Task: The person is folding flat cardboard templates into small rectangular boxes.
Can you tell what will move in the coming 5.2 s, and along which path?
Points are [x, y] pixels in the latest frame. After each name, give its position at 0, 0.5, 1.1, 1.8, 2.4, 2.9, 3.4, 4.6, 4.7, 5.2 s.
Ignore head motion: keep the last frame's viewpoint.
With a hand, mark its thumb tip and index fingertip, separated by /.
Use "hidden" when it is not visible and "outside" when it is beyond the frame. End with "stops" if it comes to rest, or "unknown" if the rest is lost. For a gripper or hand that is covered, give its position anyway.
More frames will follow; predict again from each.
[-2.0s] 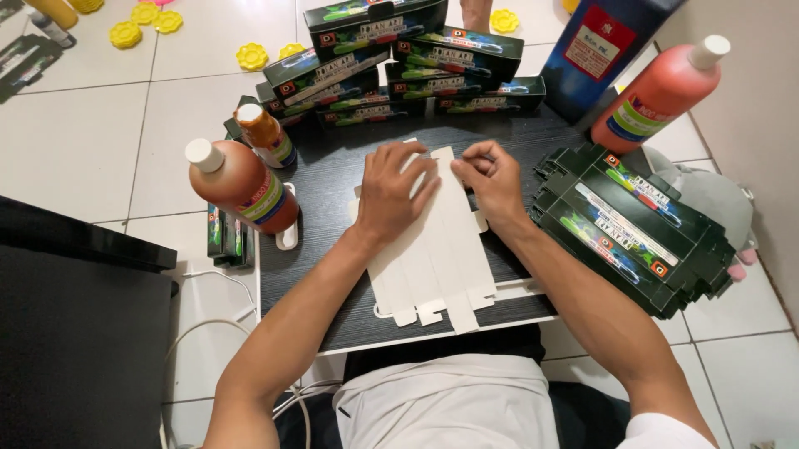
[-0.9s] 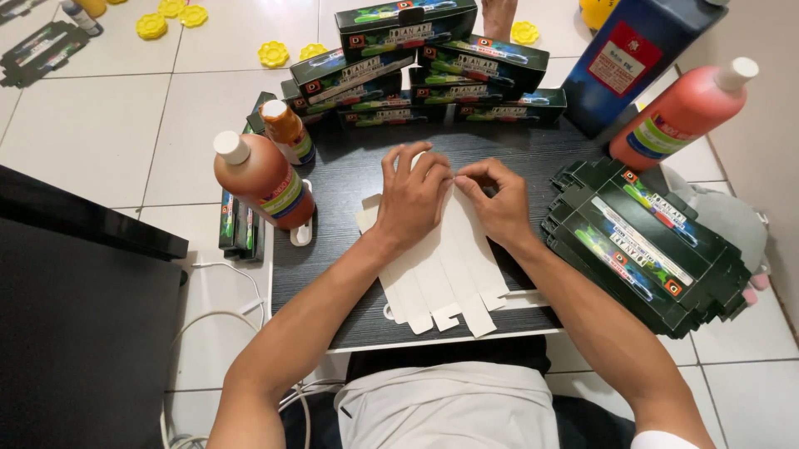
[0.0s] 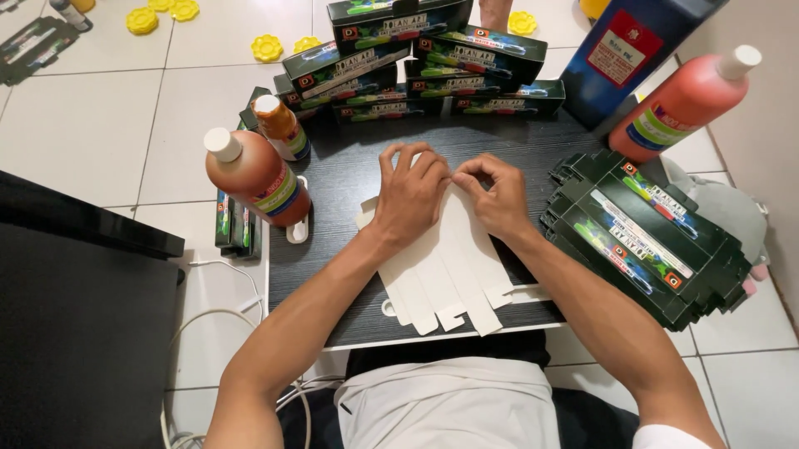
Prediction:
flat cardboard box template, white inside: [441, 251] [443, 254] [501, 165] [466, 211] [437, 232] [435, 241] [430, 250] stops
left hand: [450, 176]/[447, 178] [453, 175]/[448, 179] [442, 177]/[408, 157] [399, 169]/[402, 153] [396, 164]/[400, 145] [423, 171]/[430, 150] [437, 196]/[438, 169] [438, 201]/[437, 195] stops
right hand: [453, 174]/[456, 176] [459, 171]/[465, 160] [593, 124]/[605, 123] [583, 122]/[487, 136] [482, 208]/[470, 178] [468, 193]/[474, 178] [464, 205]/[468, 182] [450, 193]/[451, 178] stops

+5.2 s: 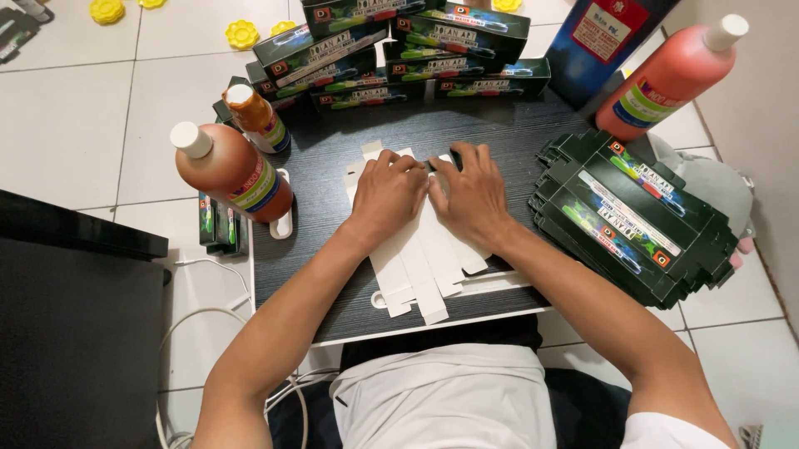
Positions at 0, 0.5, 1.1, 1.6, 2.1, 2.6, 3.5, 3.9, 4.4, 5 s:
flat cardboard box template, white inside: [416, 232] [415, 232] [415, 233] [420, 229] [421, 229] [421, 232] [421, 232] [428, 226] [430, 230] [434, 235]
left hand: [424, 185]/[423, 181] [423, 183]/[421, 180] [423, 166]/[422, 163] [424, 146]/[422, 140] [426, 154]/[422, 155] [429, 161]/[423, 162] [431, 156]/[428, 156] [423, 164]/[412, 127] [427, 163]/[423, 162] [420, 175]/[414, 176]
right hand: [433, 176]/[434, 162] [432, 176]/[428, 163] [432, 179]/[434, 154] [434, 163]/[442, 145] [437, 159]/[442, 145] [436, 155]/[436, 160] [438, 153]/[445, 138] [456, 147]/[454, 129] [449, 153]/[449, 130] [434, 172]/[436, 139]

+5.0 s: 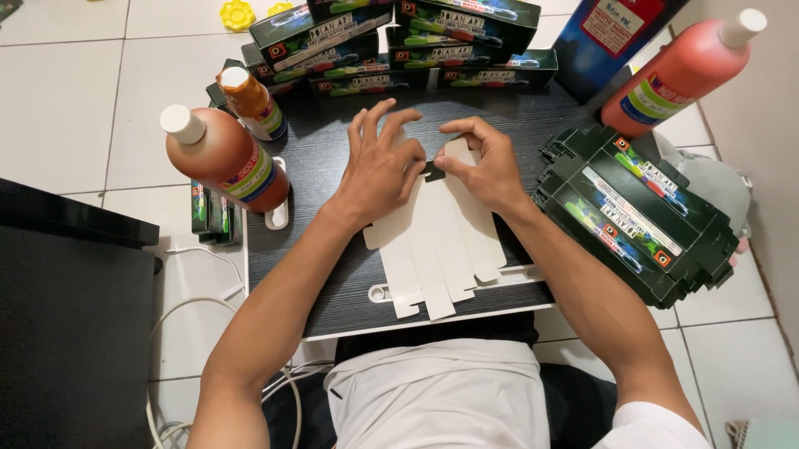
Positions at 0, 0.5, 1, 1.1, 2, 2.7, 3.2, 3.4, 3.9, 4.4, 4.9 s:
left hand: [422, 164]/[415, 165] [418, 166]/[413, 167] [417, 161]/[411, 167] [430, 175]/[420, 155] [422, 138]/[414, 121] [425, 147]/[417, 148] [426, 155]/[414, 158] [429, 155]/[416, 159] [428, 156]/[421, 162] stops
right hand: [436, 161]/[440, 127] [440, 164]/[442, 143] [437, 159]/[446, 138] [439, 156]/[447, 132] [432, 160]/[446, 129] [439, 149]/[446, 146] [439, 151]/[446, 138] [433, 156]/[437, 136] [433, 161]/[440, 133] [438, 157]/[449, 133] [439, 158]/[447, 137]

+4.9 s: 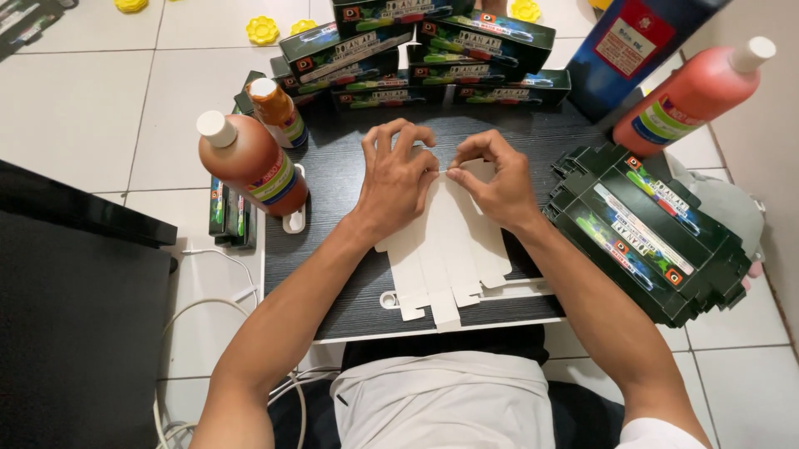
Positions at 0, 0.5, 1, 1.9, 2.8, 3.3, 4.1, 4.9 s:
flat cardboard box template, white inside: [443, 237] [445, 233] [446, 224] [460, 241] [462, 239] [461, 238] [461, 239] [458, 229]
left hand: [435, 169]/[429, 177] [434, 162]/[429, 168] [422, 164]/[410, 104] [425, 195]/[426, 186] [441, 219]/[418, 188] [439, 217]/[411, 191] [439, 208]/[416, 181] [421, 152]/[424, 149]
right hand: [452, 171]/[461, 151] [452, 163]/[470, 144] [458, 164]/[469, 126] [455, 187]/[446, 176] [455, 193]/[434, 180] [453, 194]/[431, 184] [452, 186]/[438, 175] [451, 168]/[510, 102]

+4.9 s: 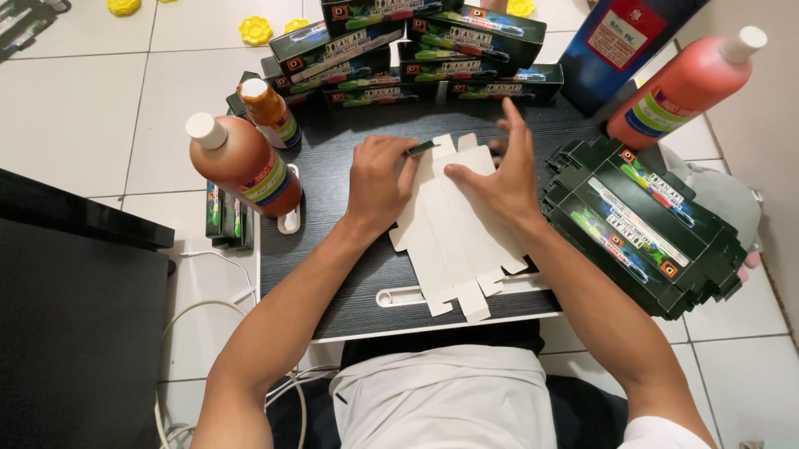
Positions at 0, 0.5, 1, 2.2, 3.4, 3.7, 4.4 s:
left hand: [418, 152]/[420, 148] [399, 139]/[394, 127] [428, 170]/[421, 166] [420, 185]/[413, 183] [411, 187]/[405, 188] [415, 187]/[410, 189] [421, 161]/[420, 134]
right hand: [448, 167]/[506, 101] [461, 168]/[496, 115] [473, 159]/[505, 117] [455, 178]/[475, 119] [456, 177]/[473, 120] [456, 179]/[471, 120] [462, 167]/[476, 121]

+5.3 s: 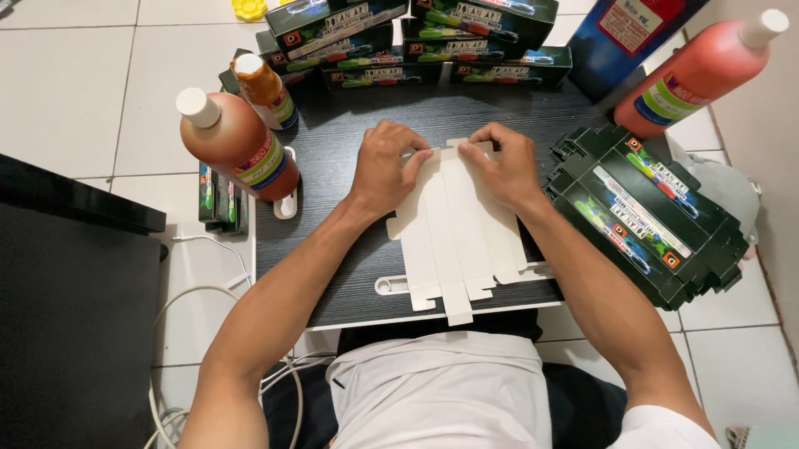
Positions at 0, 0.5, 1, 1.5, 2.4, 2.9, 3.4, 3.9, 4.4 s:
flat cardboard box template, white inside: [452, 224] [453, 229] [454, 231] [458, 204] [455, 210] stops
left hand: [430, 152]/[428, 151] [436, 159]/[437, 157] [422, 139]/[420, 120] [420, 159]/[420, 129] [423, 151]/[422, 151] [422, 153]/[418, 149] [416, 132]/[399, 136] [411, 142]/[416, 130] [416, 155]/[410, 137]
right hand: [462, 148]/[467, 146] [458, 152]/[463, 151] [457, 153]/[461, 155] [485, 125]/[490, 128] [478, 130]/[484, 133] stops

